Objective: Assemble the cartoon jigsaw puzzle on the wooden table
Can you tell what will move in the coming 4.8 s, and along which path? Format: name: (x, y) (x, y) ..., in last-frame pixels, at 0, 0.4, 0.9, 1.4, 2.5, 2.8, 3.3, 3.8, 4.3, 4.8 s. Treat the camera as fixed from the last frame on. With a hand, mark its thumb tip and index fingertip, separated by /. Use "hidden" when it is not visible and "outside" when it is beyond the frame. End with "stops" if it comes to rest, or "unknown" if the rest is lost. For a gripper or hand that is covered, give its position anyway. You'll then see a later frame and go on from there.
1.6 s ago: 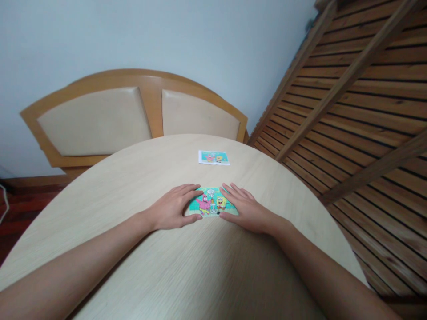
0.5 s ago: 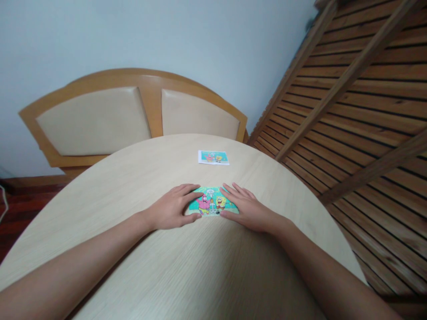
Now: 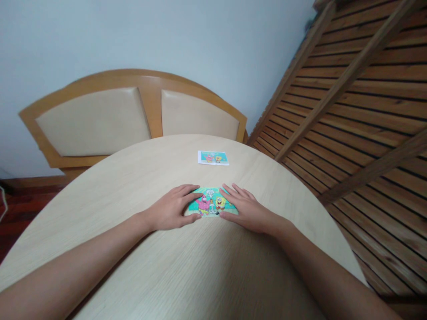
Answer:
small turquoise cartoon jigsaw puzzle: (211, 203) (211, 203) (211, 202) (232, 188) (245, 162) (245, 162) (245, 163) (243, 177) (208, 203) (209, 209)
left hand: (200, 216)/(204, 196) (200, 217)/(203, 196) (201, 216)/(204, 194) (200, 212)/(203, 193) (200, 211)/(204, 192) (200, 212)/(204, 192) (199, 211)/(203, 193) (199, 210)/(202, 189) (199, 216)/(202, 185) (201, 228)/(206, 188)

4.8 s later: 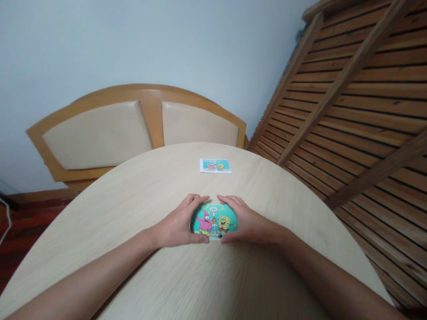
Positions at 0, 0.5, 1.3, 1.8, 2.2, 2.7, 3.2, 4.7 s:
small turquoise cartoon jigsaw puzzle: (214, 221) (215, 220) (214, 215) (212, 221) (213, 221) (215, 220) (218, 222) (217, 231)
left hand: (207, 241)/(210, 198) (208, 238)/(214, 198) (206, 213)/(210, 199) (207, 211)/(214, 197) (207, 212)/(208, 198) (205, 214)/(208, 199) (208, 223)/(214, 210) (206, 209)/(208, 213)
right hand: (221, 245)/(216, 196) (220, 241)/(213, 202) (223, 204)/(220, 195) (210, 227)/(211, 194) (215, 211)/(212, 208) (215, 221)/(214, 200) (215, 241)/(217, 205) (215, 213)/(211, 205)

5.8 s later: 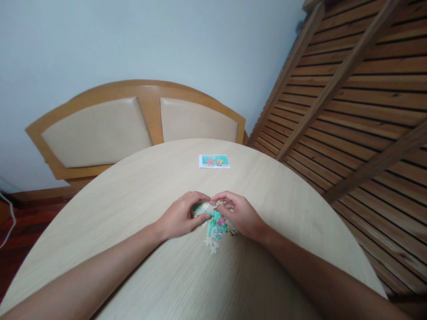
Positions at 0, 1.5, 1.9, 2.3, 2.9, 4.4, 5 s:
small turquoise cartoon jigsaw puzzle: (216, 222) (217, 216) (215, 211) (220, 214) stops
left hand: (209, 213)/(211, 203) (205, 215)/(211, 198) (206, 210)/(210, 204) (206, 209)/(209, 201) (204, 213)/(213, 207) (201, 202)/(204, 195) (201, 211)/(209, 201)
right hand: (215, 205)/(210, 202) (223, 228)/(219, 214) (223, 218)/(224, 217) (223, 200)/(223, 205) (224, 223)/(222, 212) (228, 217)/(227, 213) (230, 220)/(227, 219)

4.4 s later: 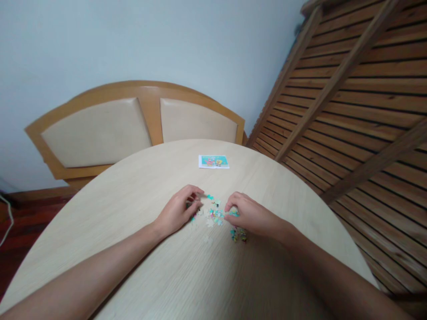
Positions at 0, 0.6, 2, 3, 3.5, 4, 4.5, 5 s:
small turquoise cartoon jigsaw puzzle: (217, 216) (217, 216) (214, 217) (205, 216) (210, 216) (209, 216) (202, 220) (203, 220)
left hand: (200, 202)/(203, 195) (200, 211)/(208, 201) (189, 223)/(199, 206) (200, 205)/(208, 189) (203, 219)/(210, 188) (202, 217)/(207, 188) (181, 223)/(187, 219) (185, 222)/(194, 215)
right hand: (227, 217)/(226, 213) (228, 220)/(226, 219) (234, 227)/(227, 220) (209, 233)/(205, 206) (208, 217)/(204, 207) (206, 221)/(204, 207) (212, 214)/(209, 212) (218, 209)/(210, 209)

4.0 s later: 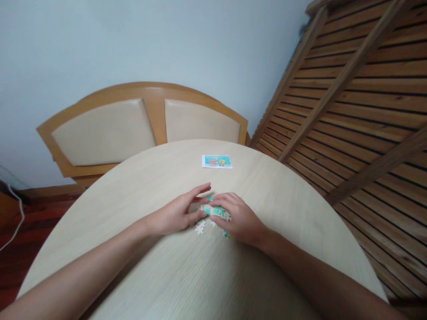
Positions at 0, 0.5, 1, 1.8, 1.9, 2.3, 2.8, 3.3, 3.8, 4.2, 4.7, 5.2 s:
small turquoise cartoon jigsaw puzzle: (213, 214) (206, 218) (207, 218) (207, 217) (204, 218) (202, 221) (211, 219) (215, 221) (220, 220) (222, 218) stops
left hand: (206, 215)/(210, 187) (186, 220)/(191, 217) (189, 220)/(198, 214) (199, 208)/(201, 209) (197, 208)/(200, 205) (180, 227)/(185, 222) (198, 208)/(201, 206) (202, 222)/(208, 205) (207, 212)/(212, 210) (216, 231)/(220, 207) (213, 219)/(218, 215) (215, 227)/(223, 217)
right hand: (210, 219)/(208, 205) (216, 213)/(212, 210) (221, 208)/(214, 207) (216, 215)/(214, 199) (213, 229)/(210, 203) (214, 218)/(208, 216) (225, 202)/(213, 201) (236, 239)/(223, 212) (231, 205)/(223, 206) (232, 220)/(227, 207) (230, 217)/(224, 210) (224, 216)/(220, 208)

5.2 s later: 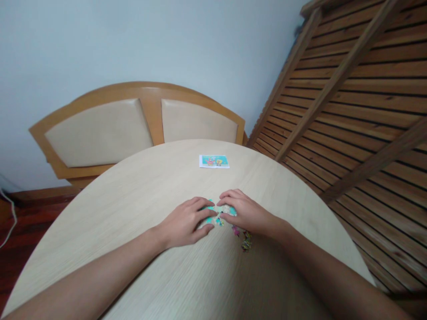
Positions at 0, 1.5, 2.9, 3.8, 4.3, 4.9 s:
small turquoise cartoon jigsaw puzzle: (221, 216) (216, 216) (151, 191) (150, 185) stops
left hand: (213, 226)/(220, 216) (208, 212)/(211, 203) (152, 175)/(153, 171) (189, 189)/(187, 178) (207, 205)/(206, 188) (207, 204)/(207, 188)
right hand: (222, 216)/(218, 208) (214, 242)/(209, 201) (147, 203)/(148, 180) (218, 195)/(216, 188) (217, 205)/(217, 185) unknown

